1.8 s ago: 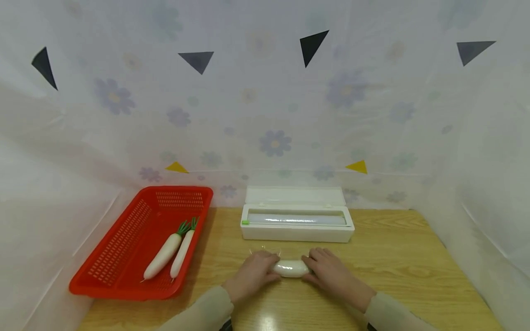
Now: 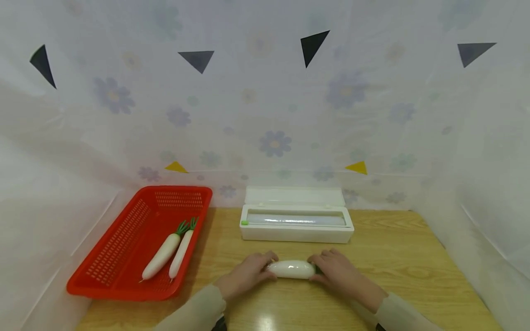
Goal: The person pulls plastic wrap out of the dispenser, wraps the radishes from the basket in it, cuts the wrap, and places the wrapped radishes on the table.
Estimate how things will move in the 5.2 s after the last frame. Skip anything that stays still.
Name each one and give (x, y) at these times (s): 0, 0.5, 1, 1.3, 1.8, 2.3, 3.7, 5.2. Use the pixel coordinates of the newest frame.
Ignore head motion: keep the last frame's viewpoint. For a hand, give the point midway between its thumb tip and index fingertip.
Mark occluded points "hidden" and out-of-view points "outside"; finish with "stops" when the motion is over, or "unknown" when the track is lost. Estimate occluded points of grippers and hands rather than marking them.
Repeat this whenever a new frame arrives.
left hand: (281, 269) (280, 272) (278, 268) (277, 263) (277, 267) (278, 267) (271, 263) (276, 252)

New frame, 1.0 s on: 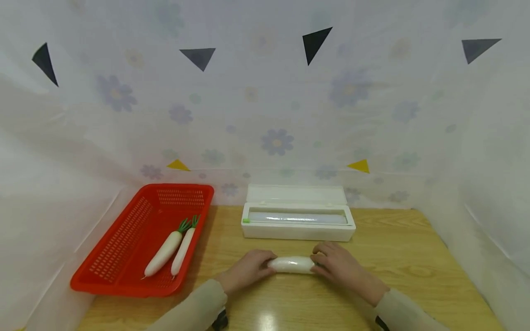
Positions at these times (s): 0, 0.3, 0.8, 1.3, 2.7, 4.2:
left hand: (280, 266) (279, 261) (278, 265) (279, 265) (272, 261) (277, 250)

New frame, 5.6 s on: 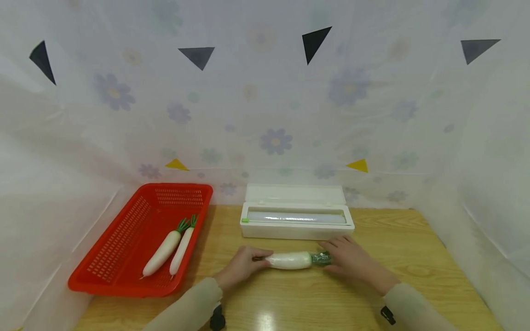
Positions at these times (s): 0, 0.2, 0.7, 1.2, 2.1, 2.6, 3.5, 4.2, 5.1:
white radish in plastic wrap: (296, 260) (293, 261) (292, 260) (293, 259) (292, 260) (293, 262) (293, 272) (297, 279) (302, 285)
left hand: (276, 259) (272, 258) (272, 259) (271, 258) (272, 258) (271, 257) (279, 284) (287, 281) (300, 296)
right hand: (324, 256) (329, 257) (331, 261) (330, 257) (328, 248) (322, 255) (323, 263) (323, 262) (312, 277)

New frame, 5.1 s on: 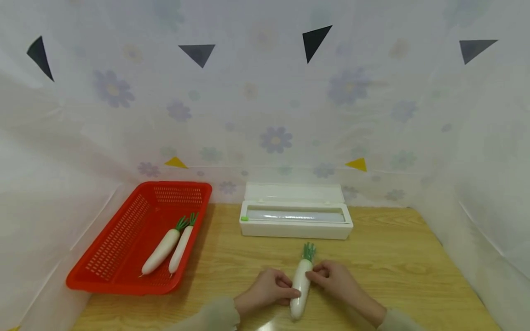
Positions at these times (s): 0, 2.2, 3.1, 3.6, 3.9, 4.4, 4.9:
white radish in plastic wrap: (301, 282) (417, 235) stops
left hand: (299, 293) (260, 262) (262, 260) (251, 244) (242, 236) (249, 224) (254, 218)
right hand: (312, 275) (421, 230) (421, 229) (422, 222) (401, 220) (359, 219) (344, 222)

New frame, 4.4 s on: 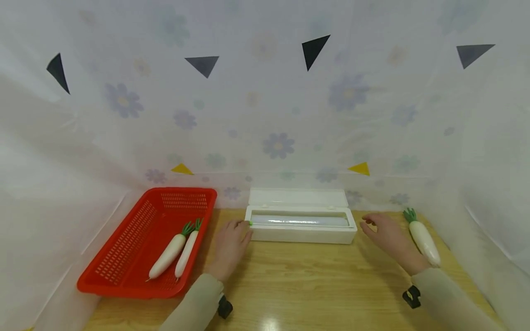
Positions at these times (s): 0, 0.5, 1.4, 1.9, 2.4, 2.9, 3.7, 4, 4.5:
clear plastic wrap sheet: hidden (299, 223) (301, 221) (300, 221) (300, 218) (298, 216) (299, 209) (299, 205) (299, 201)
left hand: (253, 228) (258, 222) (259, 221) (262, 221) (260, 214) (259, 210) (255, 198) (254, 191) (251, 182)
right hand: (363, 222) (347, 225) (347, 223) (344, 223) (346, 217) (345, 214) (351, 199) (353, 194) (355, 184)

